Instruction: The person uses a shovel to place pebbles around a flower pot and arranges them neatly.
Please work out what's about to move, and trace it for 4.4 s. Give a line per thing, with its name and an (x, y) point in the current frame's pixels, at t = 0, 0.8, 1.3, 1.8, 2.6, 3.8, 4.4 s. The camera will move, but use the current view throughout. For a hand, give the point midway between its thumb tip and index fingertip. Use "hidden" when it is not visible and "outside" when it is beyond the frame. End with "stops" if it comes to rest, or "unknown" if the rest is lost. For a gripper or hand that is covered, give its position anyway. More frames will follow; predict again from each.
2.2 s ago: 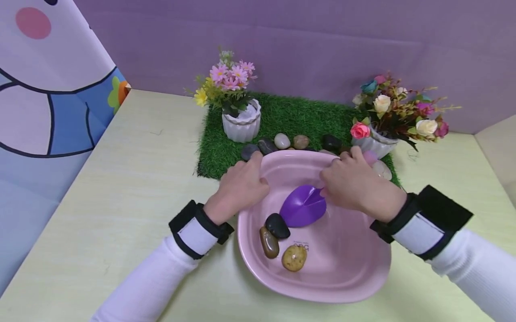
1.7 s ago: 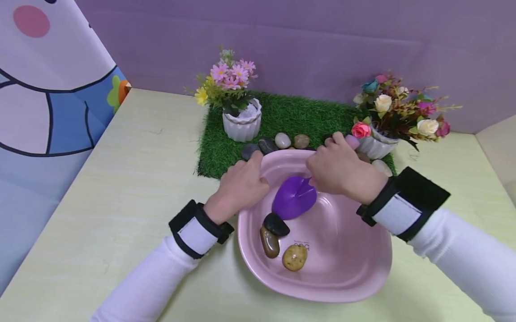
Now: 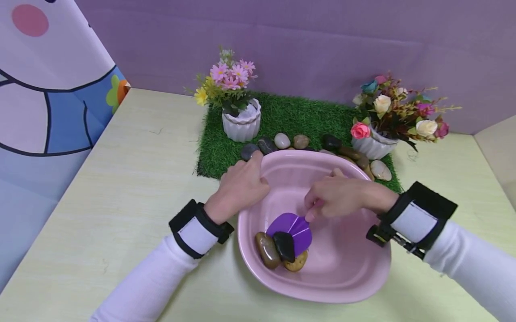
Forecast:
purple plastic shovel: (291, 233) (306, 222) (315, 184) (302, 136) (281, 130) (258, 145) (253, 149)
oblong brown pebble: (267, 250) (289, 231) (298, 188) (284, 135) (262, 125) (237, 143) (232, 145)
black pebble: (285, 246) (306, 221) (317, 183) (305, 136) (281, 128) (254, 145) (249, 148)
right hand: (304, 218) (321, 204) (330, 171) (323, 133) (299, 129) (276, 143) (270, 147)

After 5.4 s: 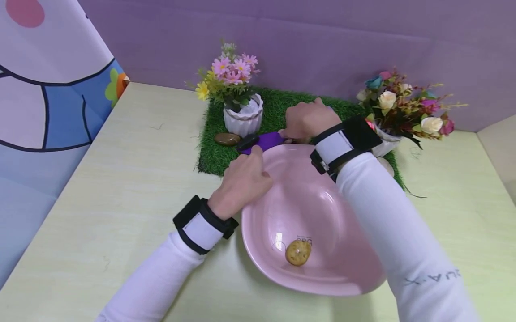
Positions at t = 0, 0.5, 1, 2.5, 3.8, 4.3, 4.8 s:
purple plastic shovel: (264, 142) (305, 129) (337, 139) (314, 220) (301, 232) (298, 235) (311, 212)
speckled yellow pebble: (298, 251) (298, 251) (298, 251) (298, 251) (287, 251) (284, 253) (308, 217)
right hand: (286, 138) (327, 126) (359, 136) (326, 201) (312, 212) (310, 211) (326, 191)

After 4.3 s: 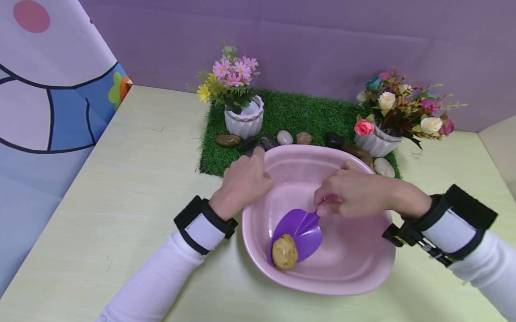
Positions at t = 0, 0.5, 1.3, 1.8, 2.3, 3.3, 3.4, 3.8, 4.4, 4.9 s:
purple plastic shovel: (298, 234) (310, 212) (306, 150) (291, 122) (285, 120) (289, 133) (289, 134) (287, 135) (286, 137) (291, 137)
speckled yellow pebble: (285, 252) (308, 216) (303, 153) (287, 123) (280, 119) (284, 132) (284, 133) (281, 134) (273, 136) (272, 132)
right hand: (310, 211) (326, 190) (330, 141) (315, 118) (305, 122) (309, 133) (309, 134) stops

